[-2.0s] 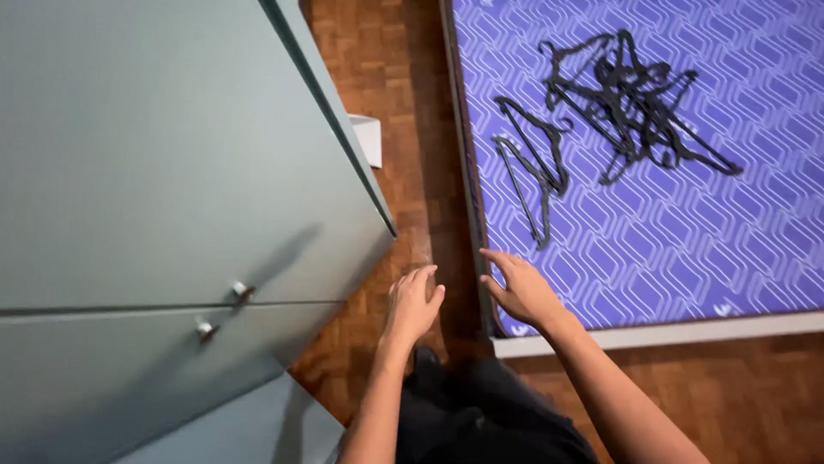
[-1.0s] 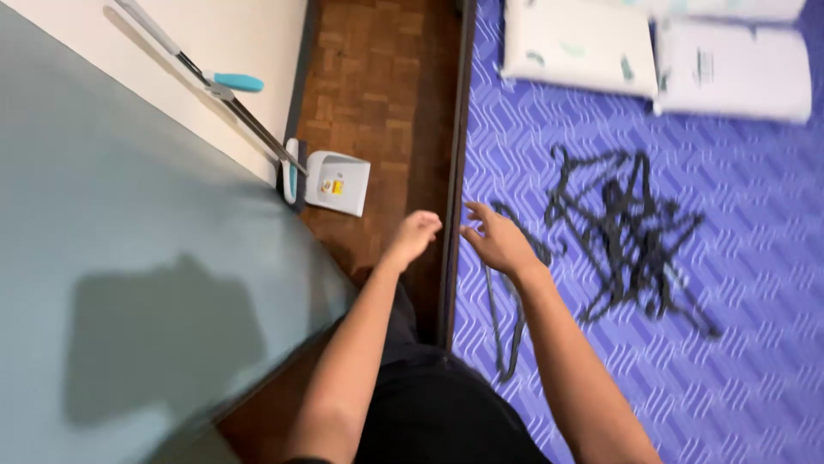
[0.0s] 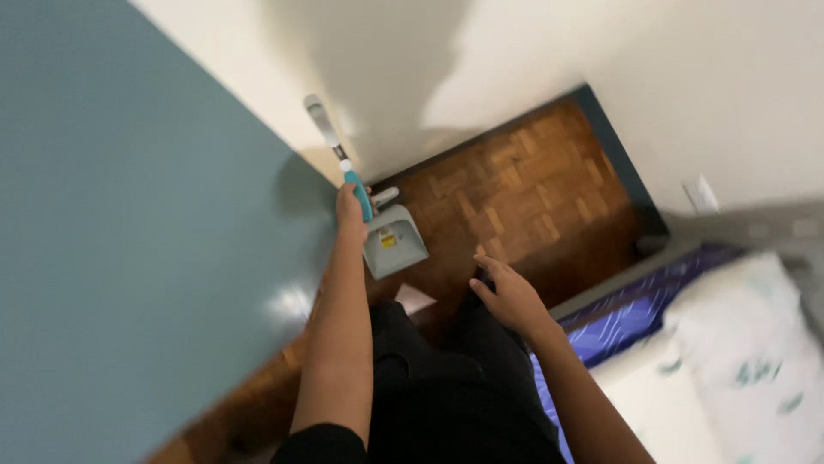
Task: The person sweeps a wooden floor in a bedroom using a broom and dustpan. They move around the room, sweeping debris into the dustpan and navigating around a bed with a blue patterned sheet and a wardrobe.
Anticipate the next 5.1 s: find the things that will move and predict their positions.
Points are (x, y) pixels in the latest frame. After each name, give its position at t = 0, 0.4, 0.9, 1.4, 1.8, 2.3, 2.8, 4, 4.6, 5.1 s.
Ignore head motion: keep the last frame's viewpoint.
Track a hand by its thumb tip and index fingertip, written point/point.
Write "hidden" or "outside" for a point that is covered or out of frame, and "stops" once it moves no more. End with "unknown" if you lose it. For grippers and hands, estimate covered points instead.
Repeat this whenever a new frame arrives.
white long-handled dustpan with teal grip: (391, 240) (386, 247) (374, 275) (365, 270) (361, 257) (417, 226) (438, 219) (641, 108) (701, 40) (634, 47)
white and teal broom with metal pole: (342, 157) (423, 208) (454, 237) (470, 223) (501, 205) (535, 233) (550, 221) (657, 262) (663, 170) (653, 114)
left hand: (352, 182)/(357, 181) (435, 224)/(417, 224) (447, 256)/(430, 249) (404, 281)/(393, 284) (422, 270)/(402, 270) (499, 254)/(466, 243) (454, 255)/(442, 261) (616, 130)/(620, 111) (655, 71)/(652, 61) (625, 115)/(612, 104)
right hand: (469, 282)/(478, 259) (487, 195)/(475, 150) (459, 246)/(467, 240) (513, 202)/(516, 208) (539, 211)/(524, 205) (590, 247)/(587, 251) (613, 262)/(611, 267) (699, 302)/(685, 307) (709, 200)/(708, 205) (740, 112)/(735, 122)

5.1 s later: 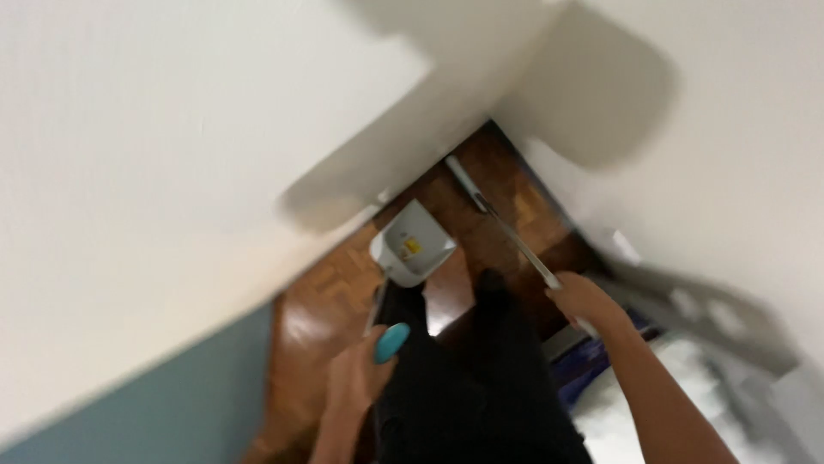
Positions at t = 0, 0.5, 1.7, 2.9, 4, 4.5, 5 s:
white long-handled dustpan with teal grip: (411, 246) (383, 329) (300, 405) (295, 438) outside outside outside
white and teal broom with metal pole: (510, 233) (463, 262) (425, 333) (474, 258) (229, 449) outside outside
left hand: (390, 358)/(384, 335) (413, 439)/(400, 421) (324, 458)/(305, 444) outside outside outside outside
right hand: (552, 294)/(553, 299) (480, 298)/(481, 301) (491, 360)/(496, 351) (509, 281)/(518, 283) outside/(263, 450) outside outside

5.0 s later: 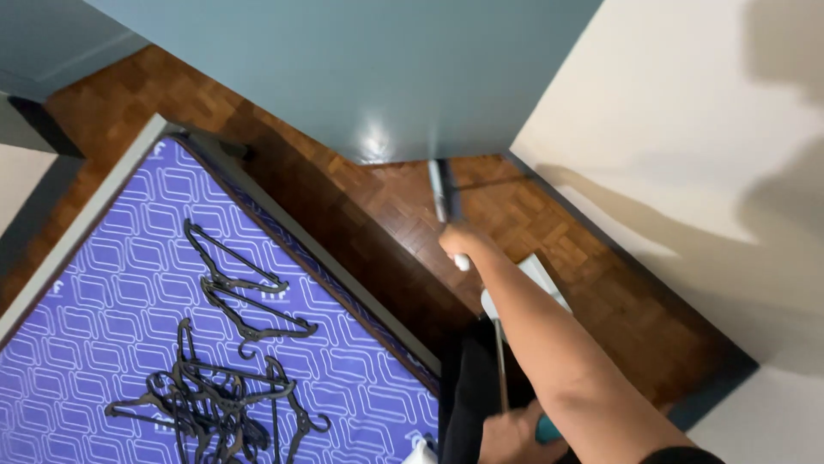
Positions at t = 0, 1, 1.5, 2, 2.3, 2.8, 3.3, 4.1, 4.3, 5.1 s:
white long-handled dustpan with teal grip: (530, 286) (532, 307) (533, 285) (605, 281) (644, 314) (712, 392) (737, 397) outside outside outside
white and teal broom with metal pole: (447, 215) (559, 264) (639, 366) (691, 442) (730, 436) (758, 429) (720, 414) outside outside outside
left hand: (565, 435)/(545, 407) (537, 363)/(512, 347) (510, 326)/(485, 319) (563, 312)/(529, 303) (608, 343)/(574, 328) (657, 422)/(618, 405) (672, 427)/(630, 407) outside/(811, 442) outside outside
right hand: (455, 250)/(456, 255) (592, 320)/(590, 325) (650, 404)/(651, 416) outside outside outside outside outside outside outside

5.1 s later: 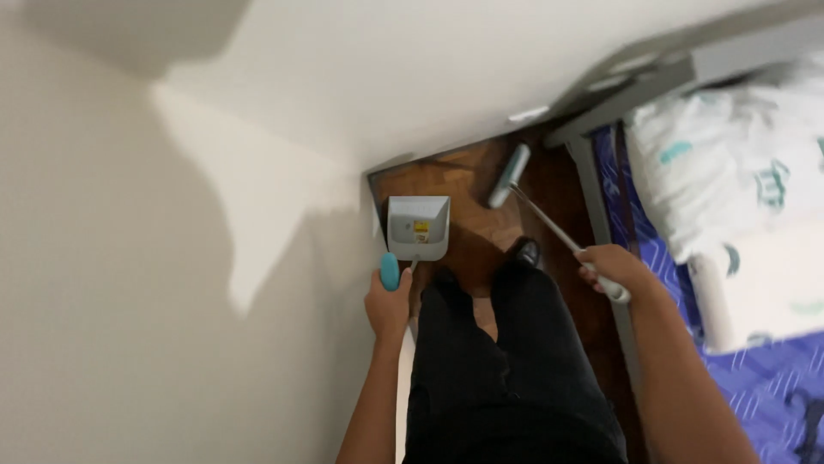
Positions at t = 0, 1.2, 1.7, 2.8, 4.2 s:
white long-handled dustpan with teal grip: (418, 229) (427, 215) (427, 215) (427, 215) hidden
white and teal broom with metal pole: (546, 220) (609, 329) (569, 294) (645, 450) outside
left hand: (410, 272)/(387, 274) (609, 328)/(608, 315) (562, 308)/(561, 301) (593, 441)/(603, 423) outside
right hand: (579, 257)/(580, 262) (579, 398)/(578, 399) (549, 370)/(543, 363) outside outside

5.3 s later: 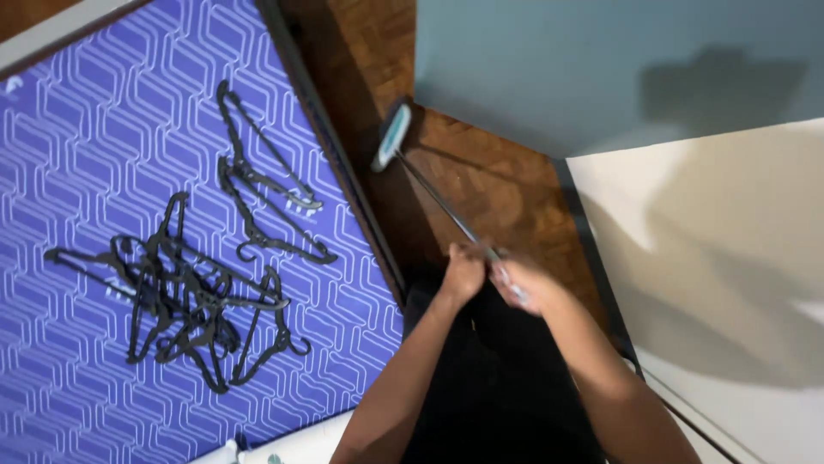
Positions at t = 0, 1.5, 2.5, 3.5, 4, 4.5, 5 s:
white and teal broom with metal pole: (436, 198) (310, 30) (306, 23) (312, 42) (382, 107) (547, 243) (510, 160)
left hand: (485, 257)/(494, 250) (335, 92)/(343, 91) (333, 71)/(338, 81) (334, 105)/(342, 101) (432, 174)/(440, 170) (553, 281)/(554, 284) (485, 219)/(495, 214)
right hand: (492, 266)/(497, 276) (315, 86)/(321, 89) (317, 54)/(324, 57) (318, 99)/(321, 104) (438, 181)/(450, 181) (530, 299)/(529, 295) (480, 224)/(479, 228)

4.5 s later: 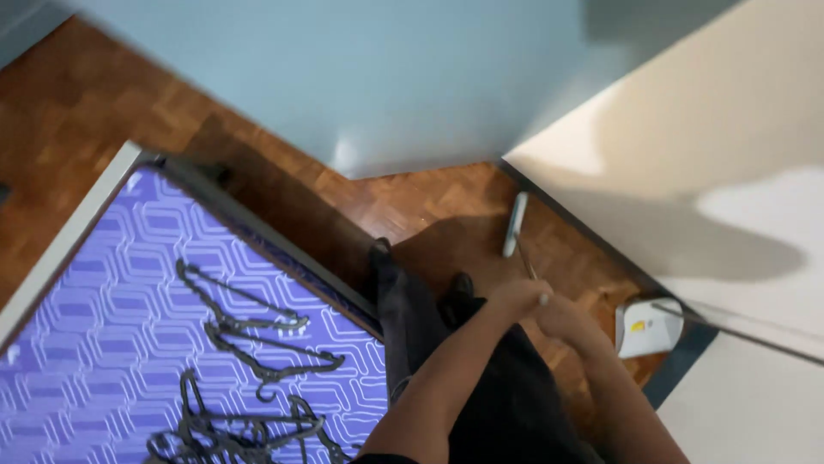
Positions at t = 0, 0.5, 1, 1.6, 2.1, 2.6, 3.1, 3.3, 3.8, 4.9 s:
white and teal broom with metal pole: (524, 258) (450, 210) (535, 278) (541, 289) (494, 239) (561, 301) (564, 296) (527, 262) (416, 218) (311, 288)
left hand: (544, 296)/(547, 297) (457, 268)/(465, 258) (404, 246)/(404, 245) (450, 266)/(440, 256) (412, 270)/(406, 261) (424, 250)/(425, 241) (352, 222)/(358, 223) (230, 132)/(239, 143) (218, 26)/(236, 37) (275, 108)/(288, 120)
right hand: (540, 311)/(539, 307) (452, 280)/(454, 284) (556, 336)/(556, 326) (584, 348)/(580, 349) (476, 287)/(483, 290) (596, 387)/(579, 393) (563, 356)/(566, 354) (522, 331)/(527, 321) (407, 295)/(410, 288) (247, 331)/(262, 335)

